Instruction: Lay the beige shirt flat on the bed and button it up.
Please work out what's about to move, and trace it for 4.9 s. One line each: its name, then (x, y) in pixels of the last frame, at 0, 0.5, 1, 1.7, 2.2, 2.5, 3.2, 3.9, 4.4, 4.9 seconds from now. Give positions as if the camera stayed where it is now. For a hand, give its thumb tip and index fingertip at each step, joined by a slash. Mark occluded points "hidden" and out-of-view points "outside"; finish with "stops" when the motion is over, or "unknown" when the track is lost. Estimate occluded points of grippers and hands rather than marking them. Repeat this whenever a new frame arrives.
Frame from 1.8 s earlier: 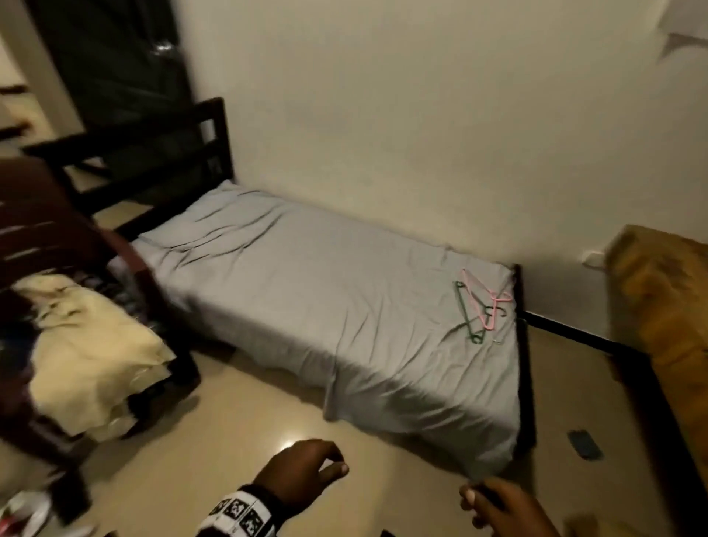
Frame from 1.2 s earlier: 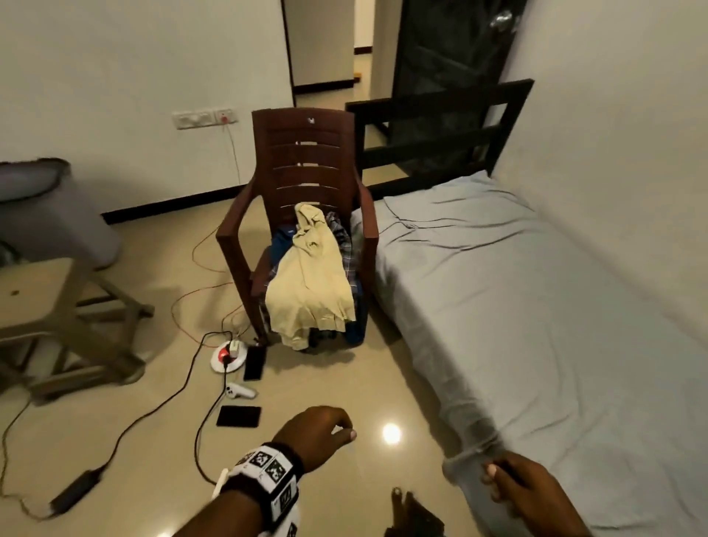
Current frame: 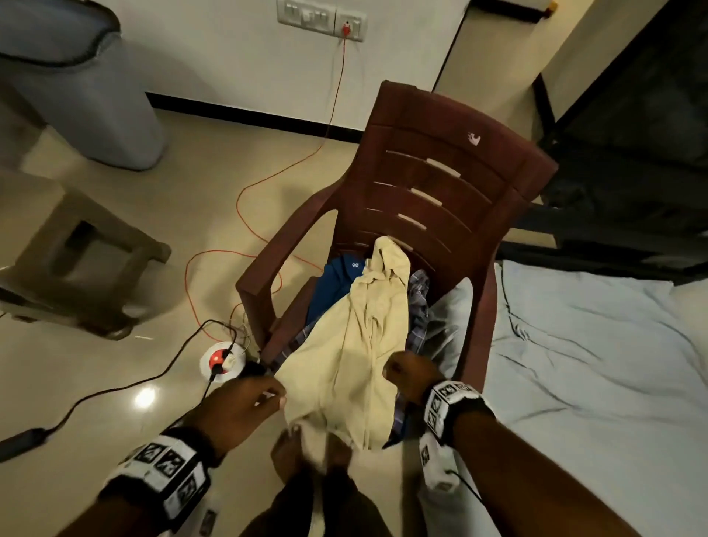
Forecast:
beige long-sleeved shirt: (352, 349) (356, 359) (355, 350) (402, 503) outside outside outside outside outside outside
left hand: (282, 401)/(286, 403) (286, 347)/(292, 337) (301, 317)/(304, 311) outside/(470, 534) unknown
right hand: (386, 374)/(390, 380) (381, 254)/(380, 245) (390, 270)/(390, 254) outside/(486, 527) unknown

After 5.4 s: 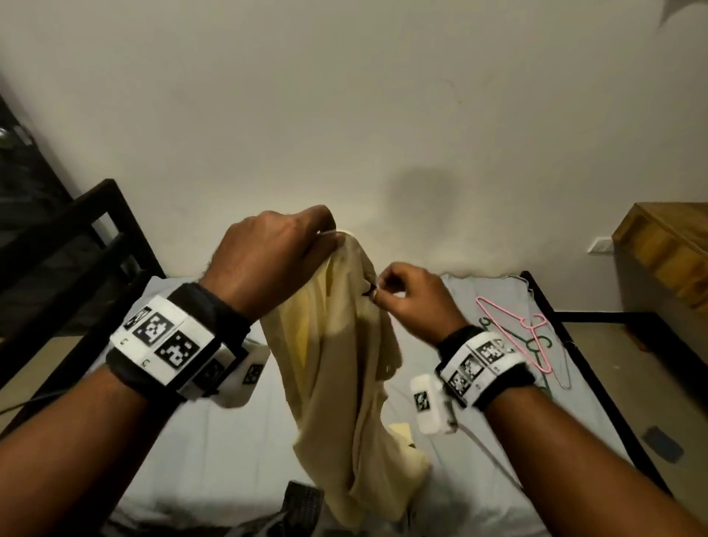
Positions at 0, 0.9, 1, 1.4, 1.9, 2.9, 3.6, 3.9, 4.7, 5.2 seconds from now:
beige long-sleeved shirt: (337, 382) (339, 371) (346, 355) (354, 321) (377, 331) (360, 316) (302, 316) (283, 316) (228, 330) (299, 351)
left hand: (339, 235)/(329, 232) (326, 313)/(315, 273) (338, 313)/(333, 296) (307, 235)/(297, 236) (287, 224)/(281, 217) (308, 151)/(328, 181) (239, 148)/(264, 158) (220, 147)/(244, 158) (191, 154)/(206, 172) (144, 262)/(147, 249)
right hand: (370, 293)/(380, 292) (378, 211)/(352, 211) (387, 204)/(364, 203) (466, 191)/(444, 187) (474, 183)/(458, 178) (370, 291)/(386, 272) (313, 274)/(312, 242) (308, 267)/(302, 257) (283, 265)/(292, 263) (432, 203)/(425, 195)

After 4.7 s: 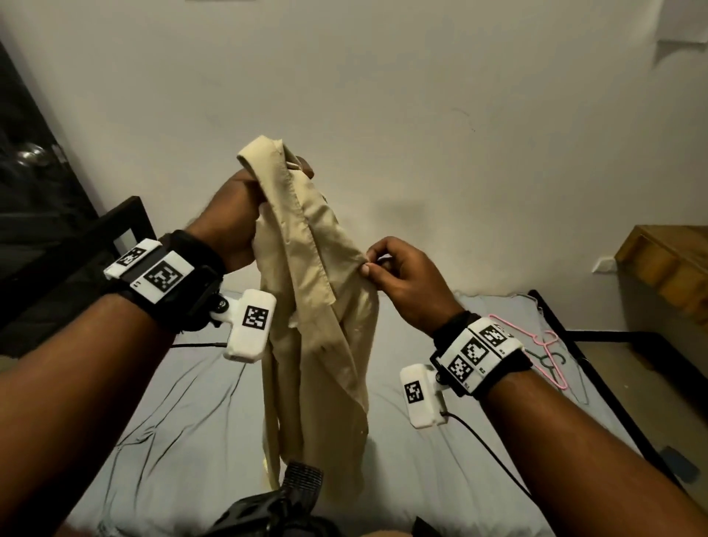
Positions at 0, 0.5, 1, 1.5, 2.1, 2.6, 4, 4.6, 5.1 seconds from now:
beige long-sleeved shirt: (315, 327) (369, 350) (381, 333) (379, 337) (389, 362) (395, 345) (389, 344) (393, 340) (419, 354)
left hand: (294, 167)/(310, 182) (225, 266)/(227, 254) (227, 243)/(224, 233) (230, 247)/(234, 250) (216, 264)/(213, 251) (214, 226)/(206, 219) (231, 276)/(235, 263) (281, 291)/(275, 269) (273, 266)/(279, 262)
right hand: (361, 268)/(368, 267) (491, 215)/(483, 208) (512, 212)/(513, 208) (529, 201)/(526, 205) (545, 197)/(539, 211) (559, 173)/(548, 188) (530, 222)/(527, 213) (551, 250)/(545, 243) (557, 283)/(554, 275)

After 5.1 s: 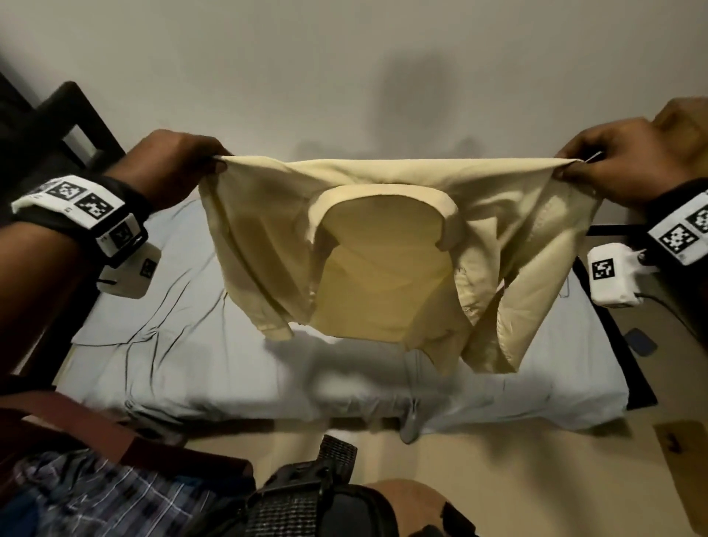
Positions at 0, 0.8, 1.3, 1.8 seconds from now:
beige long-sleeved shirt: (387, 260) (385, 277) (381, 379) (349, 367)
left hand: (214, 164)/(222, 159) (195, 212)/(212, 205) unknown
right hand: (554, 174)/(552, 164) (547, 225)/(541, 216) (582, 385)/(565, 379) (468, 300)/(464, 299)

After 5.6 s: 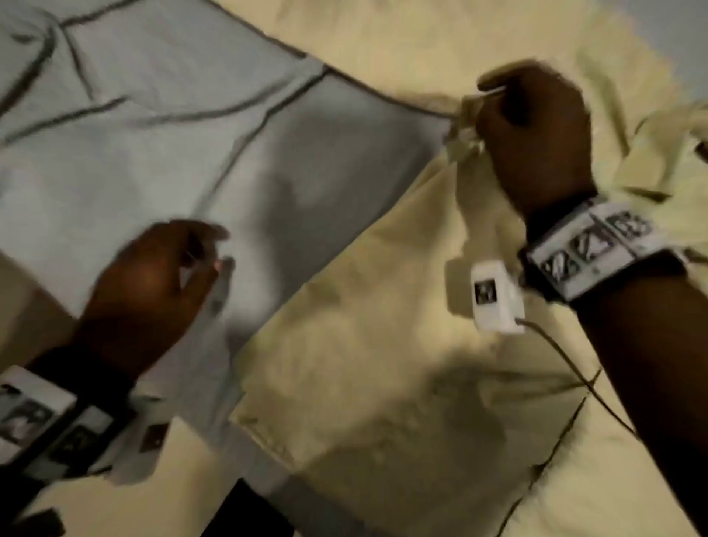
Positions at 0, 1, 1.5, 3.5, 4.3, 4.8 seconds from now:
beige long-sleeved shirt: (487, 343) (545, 379) (524, 363) (515, 368) (585, 351) (599, 355)
left hand: (213, 255)/(212, 237) (281, 409)/(251, 385) (222, 393)/(233, 378) (352, 442)/(350, 425) outside outside
right hand: (480, 106)/(479, 94) (384, 451)/(384, 478) (430, 517)/(438, 508) outside outside outside

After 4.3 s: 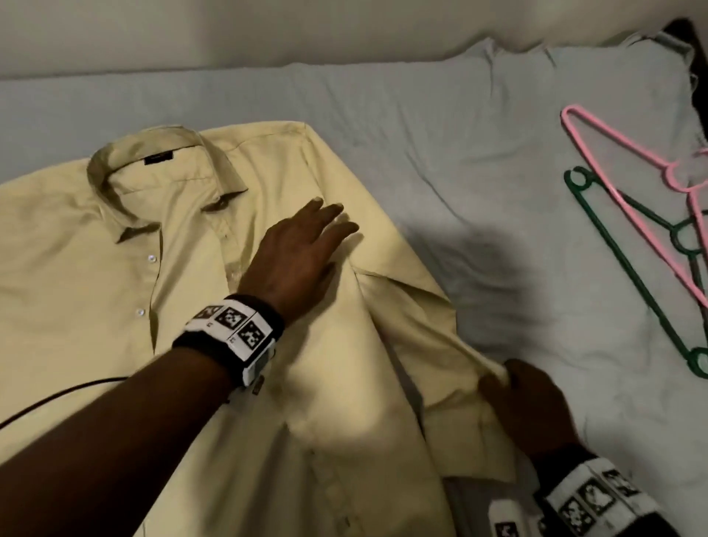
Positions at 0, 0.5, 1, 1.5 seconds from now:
beige long-sleeved shirt: (210, 332) (265, 306) (275, 287) (256, 278)
left hand: (326, 267)/(343, 229) (337, 165)/(355, 135) (312, 146)/(303, 145) (304, 124)/(301, 113)
right hand: (475, 380)/(485, 384) (578, 301)/(587, 280) (602, 225)/(605, 215) (635, 179)/(651, 175)

